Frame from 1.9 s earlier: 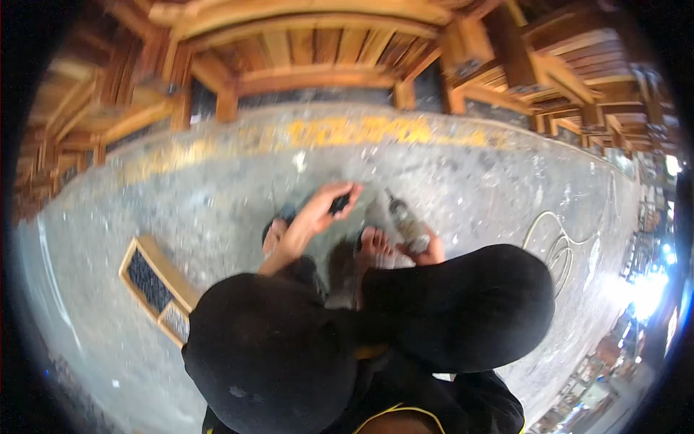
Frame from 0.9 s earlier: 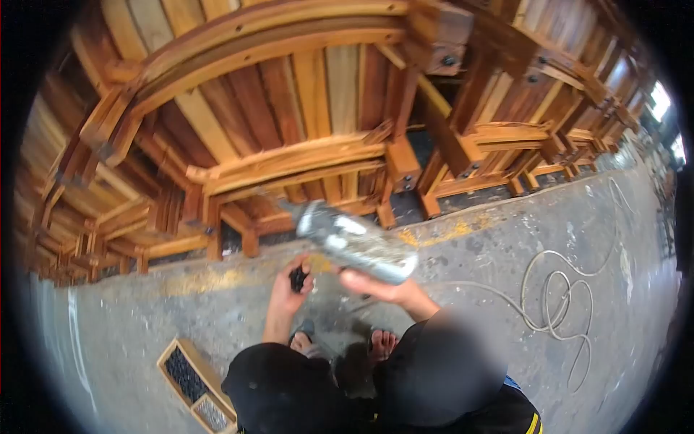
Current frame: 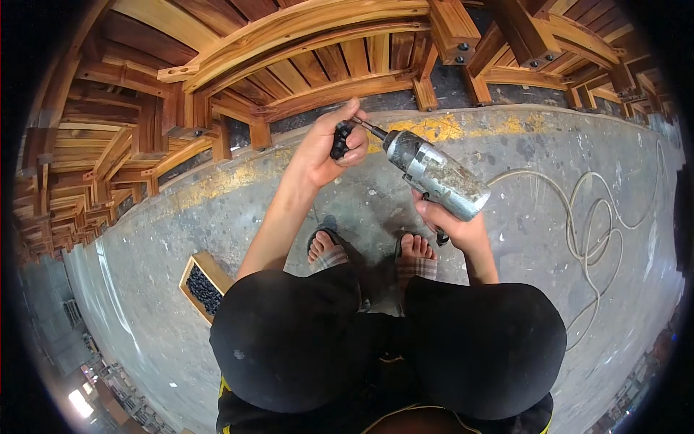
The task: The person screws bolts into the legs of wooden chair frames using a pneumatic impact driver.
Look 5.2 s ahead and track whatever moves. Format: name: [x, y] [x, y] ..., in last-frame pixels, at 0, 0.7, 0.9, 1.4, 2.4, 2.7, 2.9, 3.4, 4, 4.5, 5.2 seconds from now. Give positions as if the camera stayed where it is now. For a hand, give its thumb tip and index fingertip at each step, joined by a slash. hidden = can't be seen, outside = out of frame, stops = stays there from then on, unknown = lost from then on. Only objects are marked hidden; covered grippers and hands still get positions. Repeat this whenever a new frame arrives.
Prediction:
silver pneumatic impact driver: [437, 177] [420, 182] [422, 184] [434, 190] [416, 194] [415, 194] [417, 195] [443, 195] [462, 181] [645, 122] hidden
handful of black foot bolts: [342, 139] [345, 145] [344, 148] [350, 155] [337, 151] [334, 154] [333, 157] [342, 148] [360, 123] hidden hidden
left hand: [350, 99]/[363, 117] [351, 105]/[369, 117] [344, 105]/[371, 113] [349, 127]/[371, 131] [333, 116]/[350, 126] [333, 118]/[350, 128] [335, 118]/[352, 124] [349, 107]/[369, 111] [381, 69]/[402, 82] unknown
right hand: [420, 208]/[422, 192] [411, 205]/[415, 182] [409, 207]/[413, 185] [415, 209]/[419, 192] [407, 216]/[408, 196] [407, 217]/[409, 195] [409, 219]/[410, 195] [425, 224]/[427, 205] [443, 209]/[448, 184] [596, 132]/[605, 109] unknown

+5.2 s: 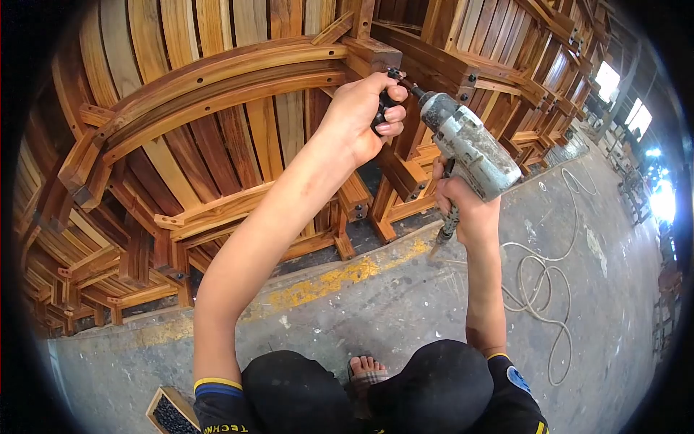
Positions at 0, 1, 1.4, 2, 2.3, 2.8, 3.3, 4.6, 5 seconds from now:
silver pneumatic impact driver: [470, 149] [479, 139] [478, 141] [480, 144] [480, 144] [480, 143] [478, 139] stops
handful of black foot bolts: [383, 113] [331, 309] [327, 319] [329, 323] [328, 330] [325, 331] [320, 323] stops
left hand: [395, 78]/[388, 85] [347, 294]/[354, 297] [334, 306]/[347, 311] [334, 298]/[350, 317] [339, 316]/[347, 328] [338, 316]/[346, 330] [328, 304]/[338, 318] stops

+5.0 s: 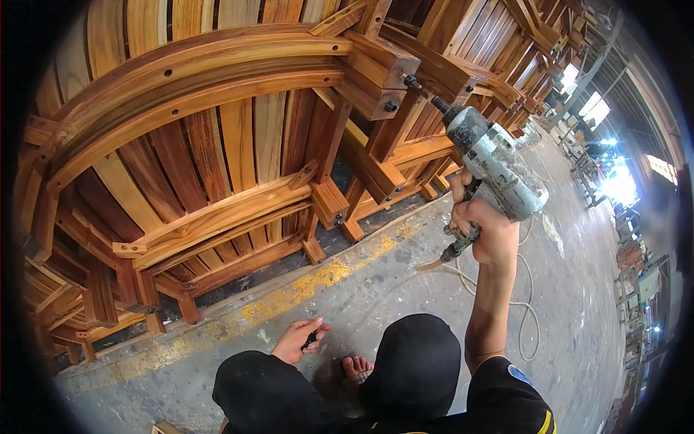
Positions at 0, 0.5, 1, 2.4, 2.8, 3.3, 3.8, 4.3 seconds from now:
silver pneumatic impact driver: [496, 164] [496, 164] [494, 164] [488, 157] [486, 156] [369, 276] [353, 295] [363, 292]
handful of black foot bolts: [310, 340] [312, 338] [313, 337] [300, 321] [291, 296] [281, 250] [276, 274] [299, 268]
left hand: [320, 319]/[328, 330] [324, 319]/[330, 330] [324, 316]/[332, 327] [303, 296]/[318, 307] [297, 266]/[312, 279] [272, 215]/[292, 223] [273, 236]/[287, 251] [300, 233]/[320, 242]
right hand: [465, 209]/[468, 180] [464, 211]/[468, 182] [462, 211]/[464, 181] [460, 199]/[460, 174] [458, 198]/[459, 175] [374, 305]/[367, 270] [359, 320]/[353, 291] [357, 322]/[357, 295]

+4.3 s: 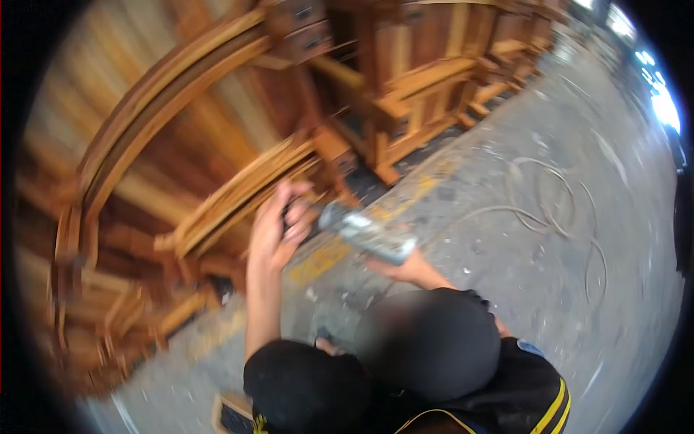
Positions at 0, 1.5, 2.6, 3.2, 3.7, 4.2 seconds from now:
silver pneumatic impact driver: [367, 233] [382, 243] [378, 246] [380, 245] [383, 243] [405, 136]
handful of black foot bolts: [286, 218] [294, 241] [287, 244] [286, 242] [290, 242] [261, 117]
left hand: [280, 186]/[304, 190] [288, 223]/[297, 221] [279, 216]/[292, 213] [277, 214]/[293, 214] [284, 211]/[296, 212] [253, 53]/[280, 60]
right hand: [364, 266]/[360, 238] [377, 270]/[368, 259] [375, 272]/[366, 267] [374, 272]/[366, 265] [379, 274]/[370, 258] [393, 170]/[382, 153]

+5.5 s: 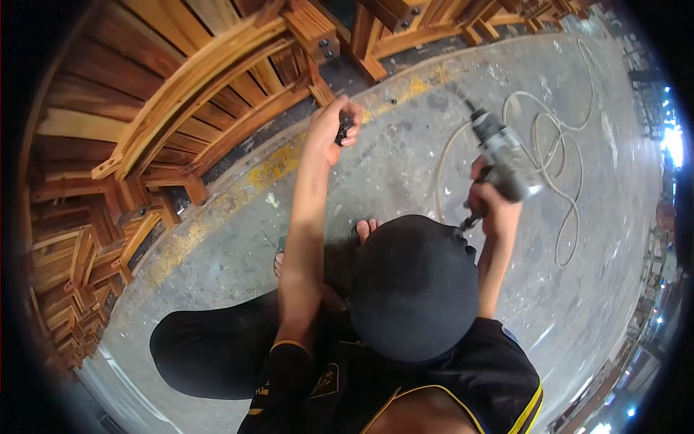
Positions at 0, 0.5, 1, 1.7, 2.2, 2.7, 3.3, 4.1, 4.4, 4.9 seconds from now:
silver pneumatic impact driver: [504, 157] [434, 218] [435, 209] [439, 208] [433, 188] [406, 155] [406, 164] [454, 109] hidden hidden
handful of black foot bolts: [344, 128] hidden hidden [374, 140] [338, 142] [338, 134] [337, 135] [335, 18] hidden hidden
black foot bolt: hidden hidden hidden hidden hidden hidden [346, 119] outside hidden hidden
left hand: [345, 96]/[355, 111] [393, 99]/[382, 105] [395, 87]/[395, 92] [378, 124]/[375, 131] [328, 121]/[343, 126] [336, 112]/[345, 115] [336, 105]/[348, 118] outside/[372, 1] unknown
right hand: [479, 193]/[479, 173] [432, 236]/[437, 227] [437, 225]/[440, 216] [439, 227]/[442, 222] [429, 211]/[430, 209] [404, 184]/[399, 172] [403, 192]/[399, 180] [448, 150]/[448, 117] unknown

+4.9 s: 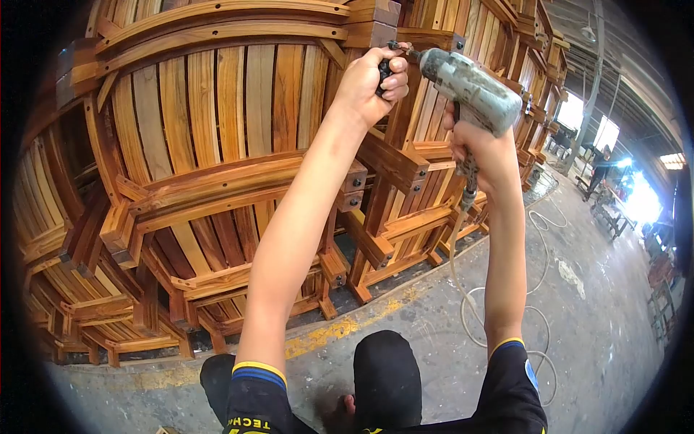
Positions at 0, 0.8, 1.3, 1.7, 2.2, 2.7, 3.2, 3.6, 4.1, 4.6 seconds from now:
silver pneumatic impact driver: [471, 91] [468, 79] [472, 73] [467, 68] [464, 62] [463, 62] [461, 59] [467, 207] [397, 287] [387, 281]
handful of black foot bolts: [384, 76] [360, 92] [356, 170] [389, 271] [386, 322] [379, 319] [376, 320] [375, 319] hidden hidden
black foot bolt: [393, 46] [387, 41] [384, 41] [379, 41] [376, 40] [376, 41] [375, 40] hidden hidden hidden
left hand: [393, 51]/[406, 47] [363, 74]/[375, 70] [357, 145]/[369, 141] [393, 253]/[401, 249] [389, 311]/[397, 311] [385, 307]/[392, 308] [381, 308]/[391, 305] [380, 305]/[385, 306] [366, 332]/[373, 332] [364, 299]/[371, 298]
right hand: [457, 132]/[452, 105] [456, 122]/[448, 99] [464, 118]/[455, 97] [460, 115]/[452, 94] [460, 111]/[451, 89] [457, 110]/[447, 88] [456, 105]/[448, 90] [438, 242]/[443, 226] [389, 305]/[399, 288] [383, 304]/[389, 284]

